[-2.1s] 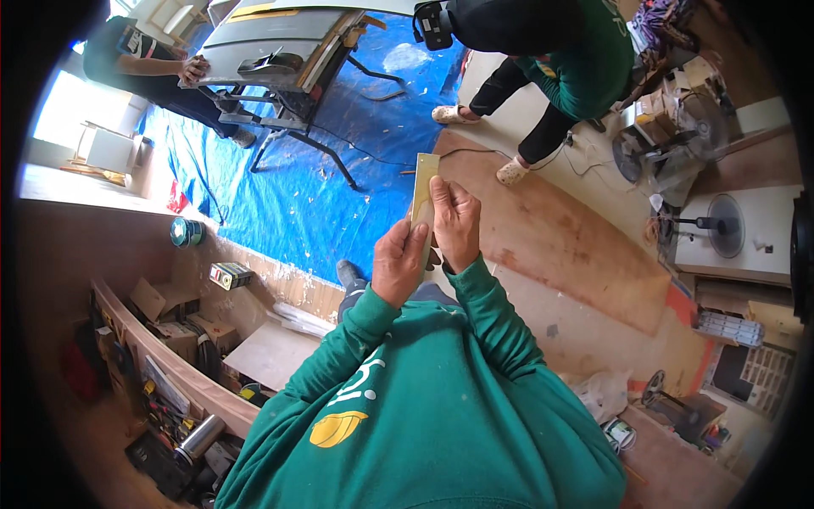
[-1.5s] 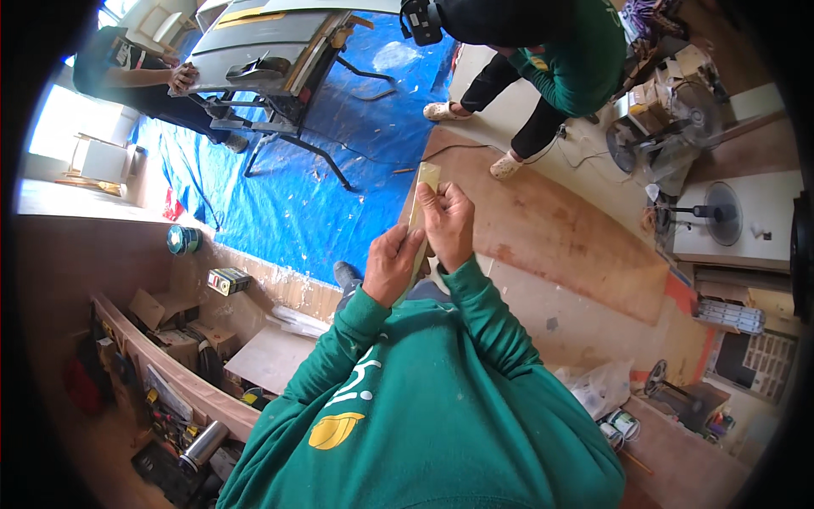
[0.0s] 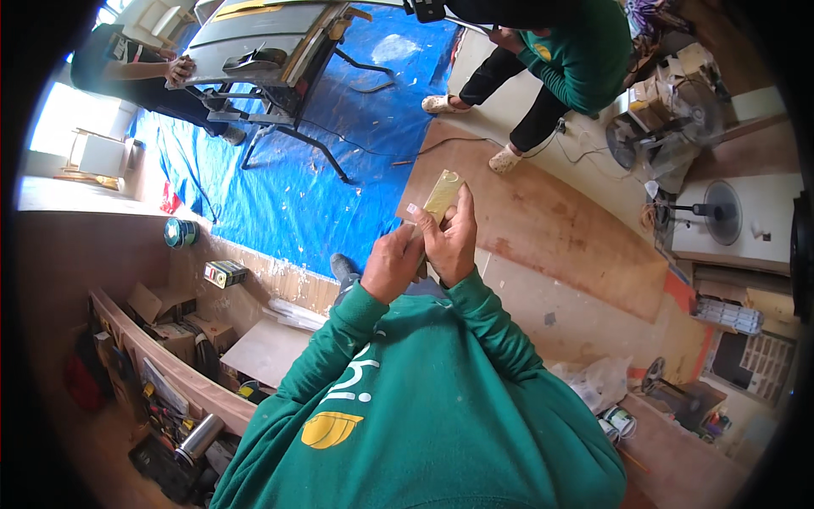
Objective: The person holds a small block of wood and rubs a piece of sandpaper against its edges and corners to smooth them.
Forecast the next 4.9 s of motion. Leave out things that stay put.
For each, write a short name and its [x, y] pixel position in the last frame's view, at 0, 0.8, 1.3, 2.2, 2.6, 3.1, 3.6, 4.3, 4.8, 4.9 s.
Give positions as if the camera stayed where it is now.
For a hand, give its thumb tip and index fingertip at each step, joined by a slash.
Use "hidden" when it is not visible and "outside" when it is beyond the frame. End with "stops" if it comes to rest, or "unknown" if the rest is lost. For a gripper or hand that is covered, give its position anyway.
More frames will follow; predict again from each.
long thin wood strip with yellowish end: [435, 206] [436, 223] [462, 219] [417, 205] [385, 228] [380, 224] [381, 219] [383, 184] [350, 164] [348, 163]
left hand: [423, 237]/[420, 251] [429, 243]/[427, 255] [449, 250]/[444, 260] [406, 244]/[414, 227] [378, 249]/[381, 225] [373, 244]/[361, 231] [375, 239]/[365, 225] [388, 220]/[395, 216] [350, 191]/[356, 190] [347, 191]/[353, 192]
right hand: [419, 213]/[439, 187] [437, 205]/[459, 179] [451, 210]/[486, 192] [430, 195]/[431, 198] [425, 205]/[416, 188] [416, 190]/[401, 187] [415, 186]/[399, 183] [392, 190]/[392, 175] [366, 164]/[363, 172] [364, 160]/[364, 171]

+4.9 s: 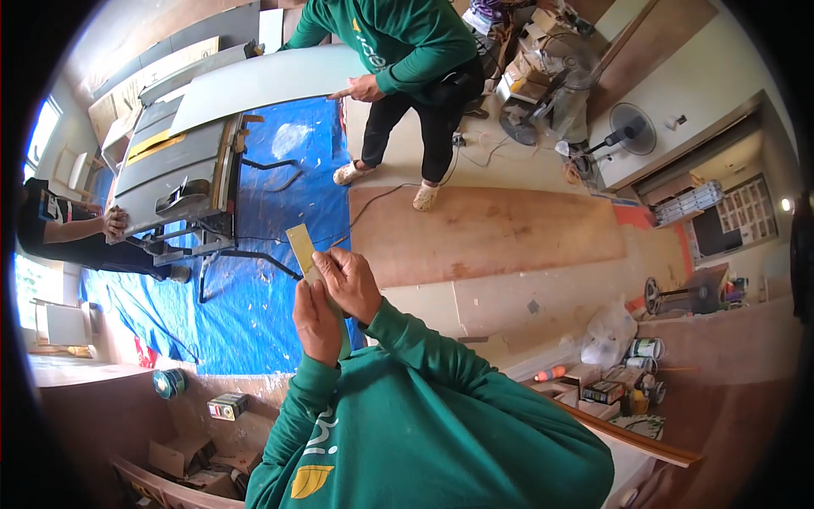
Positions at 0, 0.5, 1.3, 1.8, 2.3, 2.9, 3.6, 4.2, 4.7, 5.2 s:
long thin wood strip with yellowish end: [308, 262] [309, 263] [281, 288] [269, 306] [272, 303] [267, 307] [268, 307] [267, 303] [284, 304] [298, 333]
left hand: [318, 285]/[322, 285] [316, 290]/[316, 276] [293, 315]/[296, 302] [276, 325]/[273, 312] [283, 329]/[279, 315] [278, 331]/[278, 317] [281, 327]/[276, 311] [280, 324]/[272, 308] [290, 325]/[294, 312] [297, 336]/[304, 335]
right hand: [320, 255]/[323, 264] [322, 263]/[321, 269] [284, 284]/[287, 296] [272, 288]/[274, 299] [271, 286]/[271, 301] [272, 289]/[273, 309] [278, 298]/[279, 316] [275, 303]/[276, 313] [286, 277]/[285, 288] [288, 327]/[286, 316]

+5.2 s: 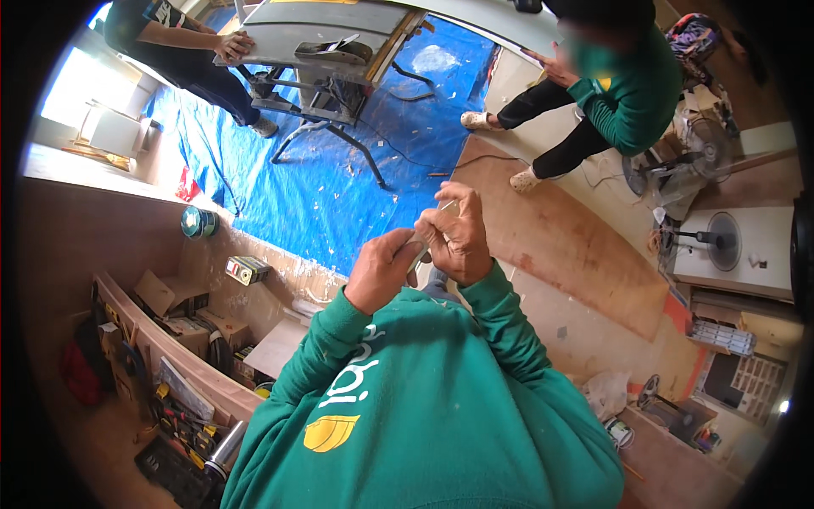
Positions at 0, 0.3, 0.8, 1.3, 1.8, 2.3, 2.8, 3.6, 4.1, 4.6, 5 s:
long thin wood strip with yellowish end: [422, 244] [419, 246] [412, 252] [400, 266] [396, 267] [396, 275] [399, 273] [401, 266] [399, 263] [390, 254] [402, 244]
left hand: [421, 247]/[424, 249] [426, 256]/[426, 248] [418, 266]/[411, 245] [408, 278]/[401, 228] [408, 281]/[403, 232] [406, 286]/[400, 237] [404, 289]/[399, 245] [400, 282]/[402, 273] [404, 269]/[405, 267] [397, 253]/[396, 257] [403, 255]/[403, 251]
right hand: [415, 232]/[421, 221] [420, 217]/[427, 216] [415, 229]/[418, 224] [401, 249]/[413, 258] [399, 253]/[403, 255] [402, 268]/[403, 265] [404, 269]/[408, 265] [409, 264]/[409, 247] [403, 249]/[405, 248] [394, 240]/[396, 228] [403, 243]/[403, 229]

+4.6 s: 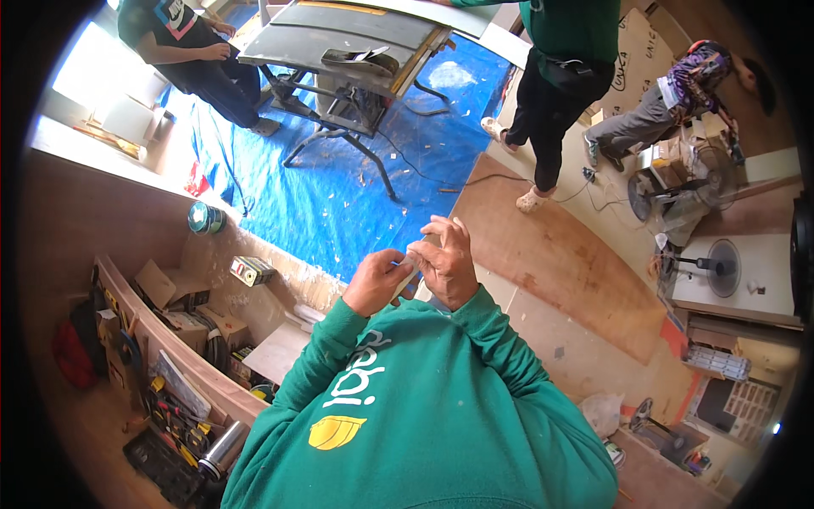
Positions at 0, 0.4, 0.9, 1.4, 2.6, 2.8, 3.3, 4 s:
long thin wood strip with yellowish end: [408, 267] [421, 259] [417, 276] [423, 248] [501, 238] [525, 247] [532, 248] [521, 250]
left hand: [415, 267]/[413, 271] [421, 269]/[420, 265] [418, 278]/[418, 280] [416, 262]/[424, 258] [489, 262]/[488, 262] [518, 275]/[515, 262] [517, 277]/[514, 280] [517, 280]/[515, 283]
right hand: [413, 254]/[417, 243] [422, 257]/[424, 244] [422, 266]/[422, 262] [446, 224]/[447, 227] [499, 246]/[503, 223] [528, 239]/[527, 233] [531, 253]/[535, 238] [526, 244]/[520, 243]

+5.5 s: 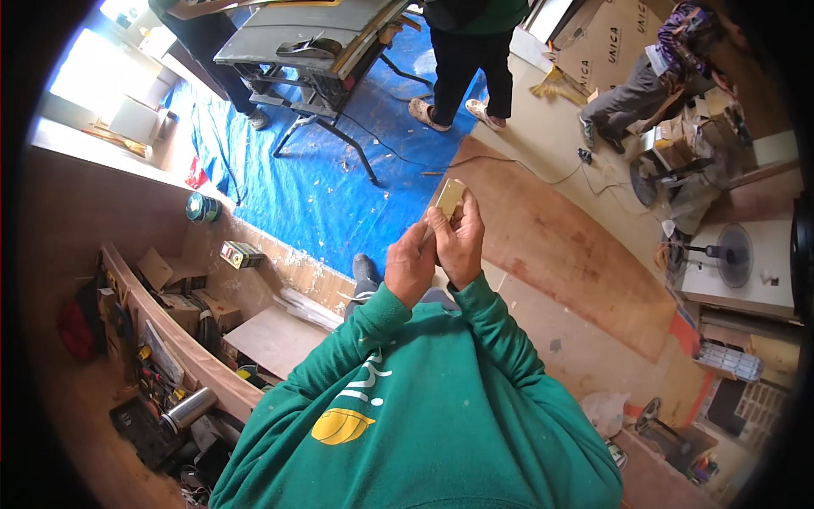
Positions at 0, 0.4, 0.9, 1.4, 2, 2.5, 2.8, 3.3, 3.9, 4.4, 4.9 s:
left hand: [431, 235]/[434, 231] [438, 237]/[440, 236] [441, 239]/[444, 222] [448, 229]/[451, 219] [444, 235]/[450, 226] [439, 238]/[444, 225] [439, 231]/[447, 221] [443, 236]/[447, 239] [451, 236]/[454, 238] [450, 238]/[446, 247] [448, 244]/[443, 253]
right hand: [436, 205]/[446, 187] [451, 190]/[446, 184] [448, 190]/[449, 182] [447, 203]/[463, 176] [452, 192]/[447, 187] [452, 199]/[458, 186] [453, 204]/[450, 183] [462, 193]/[461, 187] [466, 189]/[455, 202] [462, 201]/[456, 202] [454, 212]/[454, 207]

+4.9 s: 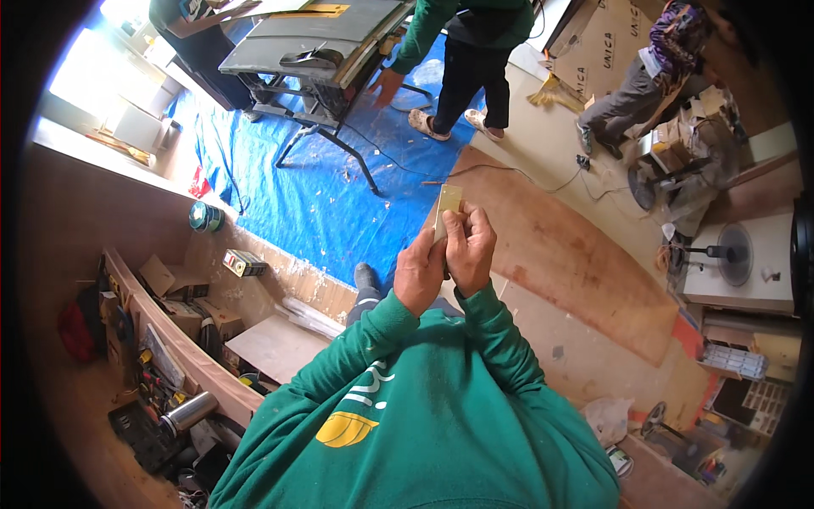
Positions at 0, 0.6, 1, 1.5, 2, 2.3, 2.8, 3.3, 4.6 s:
long thin wood strip with yellowish end: [444, 214] [441, 217] [440, 226] [442, 211] [511, 236] [494, 228] [478, 217] [487, 237] [504, 238]
left hand: [446, 244]/[442, 253] [442, 245]/[445, 243] [443, 246]/[446, 251] [437, 213]/[448, 217] [508, 243]/[504, 258] [492, 240]/[487, 245] [473, 224]/[469, 236] [483, 248]/[474, 257] [504, 247]/[504, 252]
right hand: [452, 212]/[451, 208] [444, 216]/[450, 202] [451, 200]/[442, 209] [457, 218]/[459, 210] [530, 231]/[525, 235] [504, 236]/[509, 234] [490, 227]/[488, 226] [515, 225]/[501, 246] [511, 242]/[514, 233]

